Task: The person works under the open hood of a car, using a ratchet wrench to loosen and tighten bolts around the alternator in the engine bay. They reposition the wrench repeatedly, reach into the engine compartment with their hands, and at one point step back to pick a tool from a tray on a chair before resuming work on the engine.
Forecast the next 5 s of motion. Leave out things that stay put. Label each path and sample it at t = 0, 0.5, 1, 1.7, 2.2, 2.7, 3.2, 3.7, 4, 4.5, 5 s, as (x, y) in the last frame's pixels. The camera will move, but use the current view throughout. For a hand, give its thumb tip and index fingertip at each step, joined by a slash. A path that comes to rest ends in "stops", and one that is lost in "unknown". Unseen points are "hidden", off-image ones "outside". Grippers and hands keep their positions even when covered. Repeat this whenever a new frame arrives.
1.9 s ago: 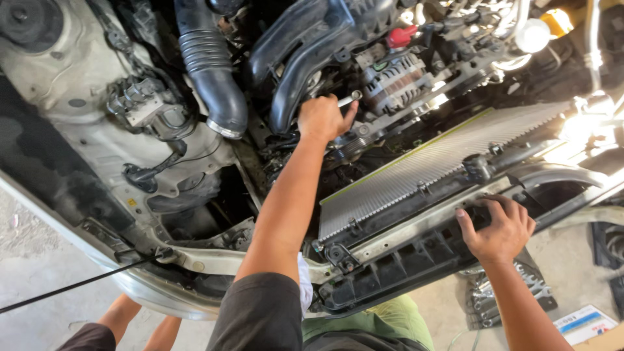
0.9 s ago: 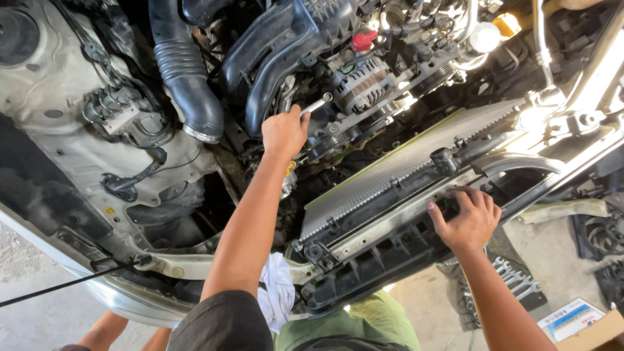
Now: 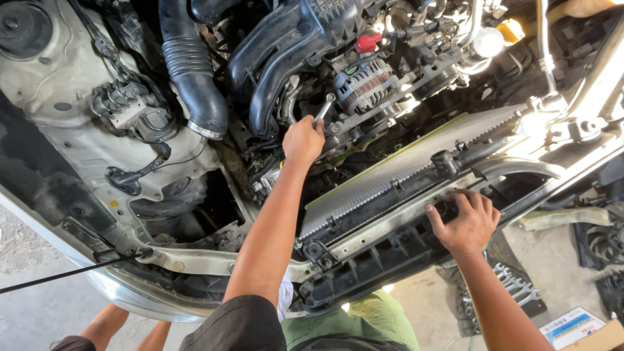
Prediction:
left hand: (321, 121)/(314, 128) (321, 111)/(309, 127) (321, 109)/(308, 123) (315, 124)/(306, 130) (314, 129)/(308, 140) (298, 129)/(300, 132) (303, 133)/(300, 139) (282, 143)/(288, 143) (266, 151)/(266, 152) (280, 169)/(276, 170) (287, 171)/(282, 172)
right hand: (428, 206)/(448, 198) (428, 204)/(447, 197) (425, 205)/(446, 196) (427, 206)/(446, 198) (433, 208)/(438, 199) (277, 148)/(276, 143) (277, 137)/(283, 135) (277, 151)/(291, 140) (275, 146)/(292, 140) (266, 135)/(283, 128) (277, 135)/(285, 130)

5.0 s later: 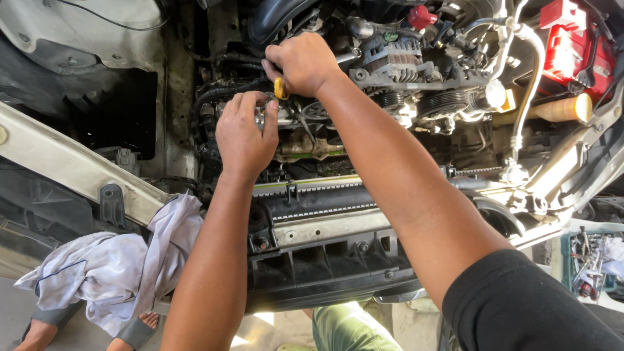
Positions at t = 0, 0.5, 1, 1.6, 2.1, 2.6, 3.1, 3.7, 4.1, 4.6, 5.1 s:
silver wrench: (337, 60) (338, 61) (338, 61) (340, 61) (343, 62) (322, 71) (314, 71) (328, 71) (333, 58) (321, 56) (349, 49)
left hand: (271, 100)/(263, 100) (285, 56)/(262, 45) (327, 46)/(266, 49) (321, 34)/(288, 50) (319, 36)/(292, 47) (251, 55)/(262, 78) (242, 81)/(232, 80) (198, 189)/(186, 177) (223, 202)/(207, 191) (227, 204)/(211, 196) (228, 202)/(213, 198)
right hand: (270, 66)/(282, 67) (271, 75)/(273, 64) (274, 78)/(280, 68) (270, 85)/(278, 67) (270, 92)/(278, 72) (257, 91)/(269, 86) (248, 81)/(258, 85) (258, 76)/(276, 91) (258, 24)/(269, 52) (242, 38)/(268, 67) (276, 16)/(293, 51)

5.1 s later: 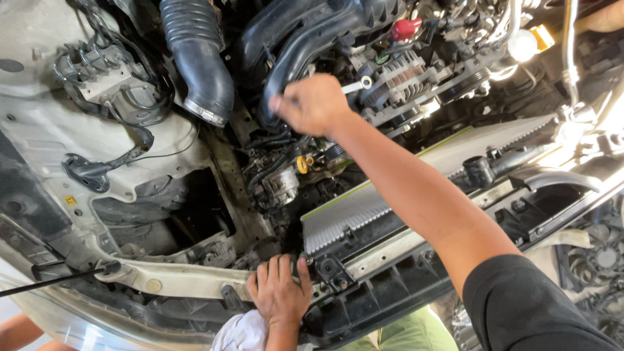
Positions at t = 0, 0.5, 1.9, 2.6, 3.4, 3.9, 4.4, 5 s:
silver wrench: (343, 90) (332, 104) (335, 107) (335, 111) stops
left hand: (301, 258)/(289, 257) (301, 257)/(288, 258) (300, 257)/(288, 260) (299, 258)/(287, 264) (297, 257)/(286, 267) stops
right hand: (272, 102)/(297, 112) (272, 135)/(294, 137) (284, 141)/(296, 141) (279, 145)/(298, 146) (277, 148)/(294, 148) (288, 153)/(304, 150) (279, 137)/(298, 145) (278, 144)/(299, 149)

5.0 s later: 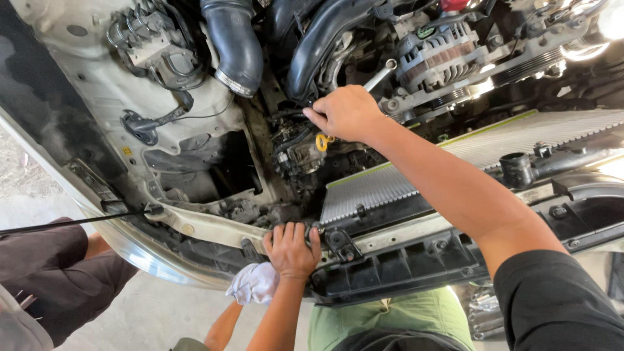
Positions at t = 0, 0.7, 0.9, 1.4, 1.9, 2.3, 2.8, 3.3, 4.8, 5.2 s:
silver wrench: (369, 86) (498, 125) (506, 215) (511, 241) (509, 232) (504, 229) (502, 225) (507, 227) (508, 231) (507, 233)
oil dipstick with yellow loop handle: (322, 142) (324, 138) (327, 136) (277, 144) (204, 191) outside outside outside outside hidden
left hand: (314, 228)/(303, 233) (325, 141)/(318, 146) (325, 133)/(323, 140) (264, 122)/(265, 145) (179, 170)/(190, 194) outside outside outside outside outside
right hand: (307, 114)/(329, 121) (451, 178)/(457, 182) (438, 219)/(460, 232) (441, 237)/(459, 249) (438, 229)/(454, 237) (434, 223)/(450, 231) (432, 222)/(448, 228) (439, 224)/(453, 233) (442, 232)/(459, 241) (443, 235)/(462, 244)

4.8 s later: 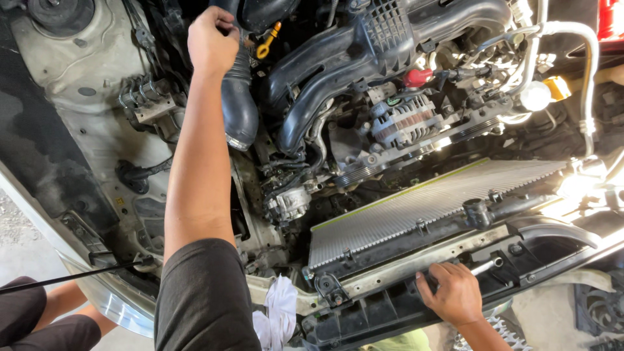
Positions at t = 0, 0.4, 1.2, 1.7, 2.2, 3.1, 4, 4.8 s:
oil dipstick with yellow loop handle: (266, 46) hidden hidden (274, 53) (294, 42) (304, 8) outside hidden
left hand: (236, 29)/(230, 18) (294, 33)/(273, 32) outside (349, 32)/(346, 32) outside outside (322, 16)/outside (323, 259)/(318, 263)

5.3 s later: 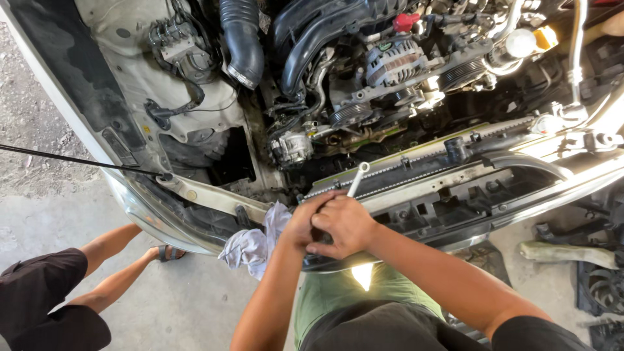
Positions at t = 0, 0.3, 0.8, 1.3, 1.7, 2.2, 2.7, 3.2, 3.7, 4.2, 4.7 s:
silver wrench: (352, 191) (332, 146) (351, 81) (352, 89) (355, 92) (350, 89) (351, 90) (351, 91) (352, 89) (349, 84) (345, 81)
left hand: (328, 194)/(342, 195) (280, 185)/(282, 181) (257, 200)/(249, 194) (259, 202)/(250, 196) (259, 202)/(249, 197) stops
right hand: (314, 248)/(327, 228) (290, 193)/(306, 179) (304, 90)/(314, 95) (311, 109)/(321, 110) (318, 125)/(329, 120) (312, 123)/(321, 118) (310, 117)/(322, 119) (312, 128)/(328, 125) (305, 116)/(325, 120) (299, 105)/(316, 108) (308, 103)/(315, 100)

